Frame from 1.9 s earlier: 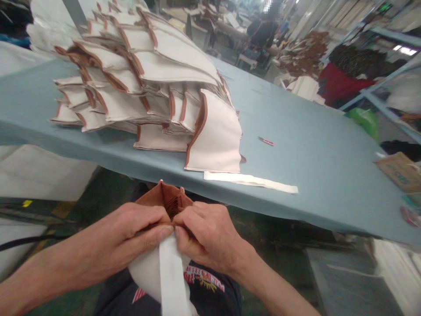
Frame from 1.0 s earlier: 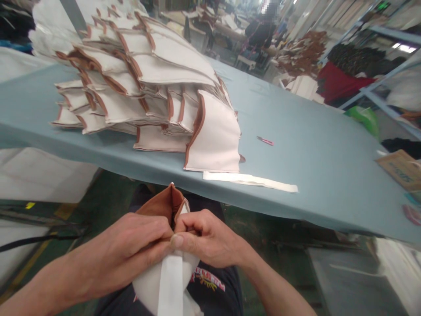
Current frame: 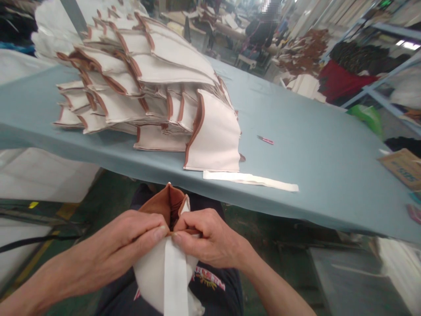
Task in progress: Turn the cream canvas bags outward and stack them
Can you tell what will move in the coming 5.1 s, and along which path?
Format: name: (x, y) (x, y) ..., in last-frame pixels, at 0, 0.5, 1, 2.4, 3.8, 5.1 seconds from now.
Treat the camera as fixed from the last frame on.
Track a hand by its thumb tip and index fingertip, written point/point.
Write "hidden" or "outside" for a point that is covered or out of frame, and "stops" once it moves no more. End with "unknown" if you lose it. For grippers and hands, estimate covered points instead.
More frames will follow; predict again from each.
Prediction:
cream canvas bag with brown lining: (166, 251) (168, 249) (172, 249) (173, 242) (176, 241) (177, 238)
left hand: (165, 229)/(150, 255) (167, 226)/(147, 249) (172, 230)/(148, 253) (174, 215)/(152, 239) (183, 209)/(159, 232) unknown
right hand: (172, 241)/(186, 246) (171, 231)/(177, 238) (174, 233)/(181, 243) (181, 222)/(187, 233) (178, 214)/(192, 226) (184, 212)/(191, 230)

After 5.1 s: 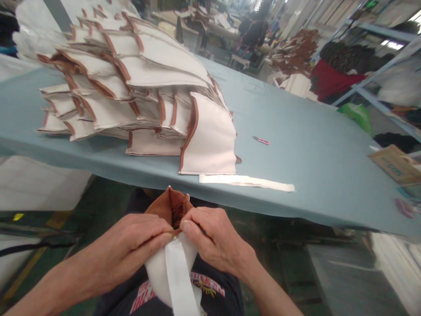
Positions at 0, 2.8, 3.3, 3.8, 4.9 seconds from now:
cream canvas bag with brown lining: (172, 251) (163, 261) (180, 255) (196, 251) (190, 251)
right hand: (180, 222)/(187, 241) (176, 252)/(192, 230) (187, 232)/(213, 228) (194, 214)/(219, 213) (198, 209)/(215, 213)

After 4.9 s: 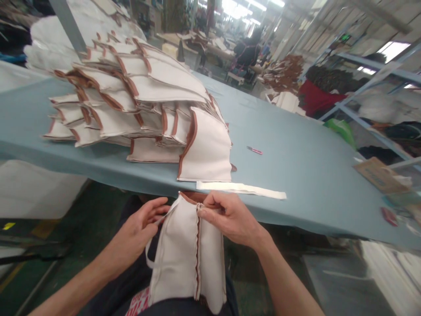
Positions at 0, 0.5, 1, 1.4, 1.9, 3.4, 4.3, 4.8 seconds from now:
cream canvas bag with brown lining: (188, 251) (189, 252) (191, 252) (184, 263) (186, 256) (178, 260) (174, 257) (174, 258)
left hand: (161, 226)/(168, 203) (158, 237)/(168, 229) unknown
right hand: (196, 211)/(211, 215) (202, 209)/(216, 214) (203, 213)/(215, 217) (189, 230)/(212, 229) (188, 228)/(209, 224) (182, 231)/(198, 231) (176, 229)/(191, 230) (173, 233)/(190, 235)

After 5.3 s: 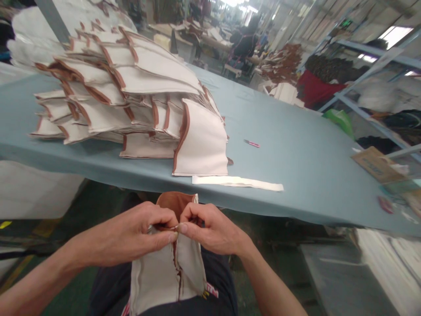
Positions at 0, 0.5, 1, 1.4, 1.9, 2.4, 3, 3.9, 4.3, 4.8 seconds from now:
cream canvas bag with brown lining: (168, 256) (169, 256) (168, 257) (168, 256) (167, 256) (166, 255) (166, 257) (163, 256) (160, 257) (161, 265)
left hand: (175, 233)/(161, 244) (175, 236)/(159, 246) (180, 236)/(161, 252) (177, 233)/(157, 244) (179, 230)/(160, 240) (178, 226)/(161, 238) (182, 221)/(165, 233) (169, 214)/(162, 228) (167, 219)/(156, 240) (166, 241)/(159, 254)
right hand: (173, 228)/(186, 231) (165, 239)/(186, 233) (167, 250)/(183, 238) (165, 245)/(183, 234) (167, 239)/(183, 232) (170, 232)/(183, 229) (174, 228)/(185, 227) (171, 223)/(176, 224) (173, 233)/(176, 234) (172, 242)/(181, 242)

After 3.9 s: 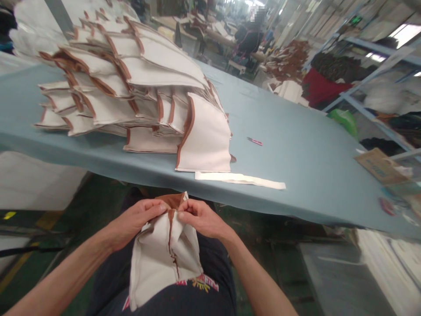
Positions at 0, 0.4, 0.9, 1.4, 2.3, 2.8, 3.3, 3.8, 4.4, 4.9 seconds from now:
cream canvas bag with brown lining: (166, 248) (163, 249) (166, 255) (179, 245) (174, 215) (178, 238) (181, 245) (180, 247) (151, 252) (153, 247)
left hand: (172, 207)/(165, 221) (172, 212)/(159, 233) (171, 233)/(163, 245) (179, 213)/(163, 223) (174, 190)/(168, 197) (172, 202)/(170, 213) (162, 216)/(181, 221) (169, 247)/(183, 205) (162, 212)/(147, 240) (167, 236)/(141, 254)
right hand: (173, 217)/(178, 218) (176, 227)/(179, 227) (176, 234)/(185, 235) (185, 211)/(194, 214) (173, 194)/(185, 199) (184, 210)/(197, 207) (169, 219)/(188, 218) (183, 193)/(190, 216) (175, 223)/(178, 236) (168, 240)/(175, 247)

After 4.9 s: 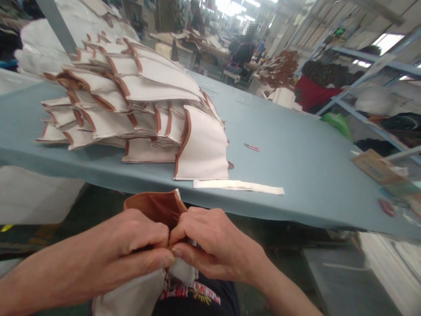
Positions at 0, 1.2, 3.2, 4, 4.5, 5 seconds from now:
cream canvas bag with brown lining: (153, 262) (174, 255) (178, 255) (173, 264) (174, 261) (171, 257)
left hand: (166, 249)/(140, 269) (168, 236)/(160, 253) unknown
right hand: (167, 254)/(174, 260) (163, 253)/(178, 239) (165, 238)/(181, 232) (161, 245)/(187, 242) (174, 232)/(189, 237) (163, 229)/(180, 236)

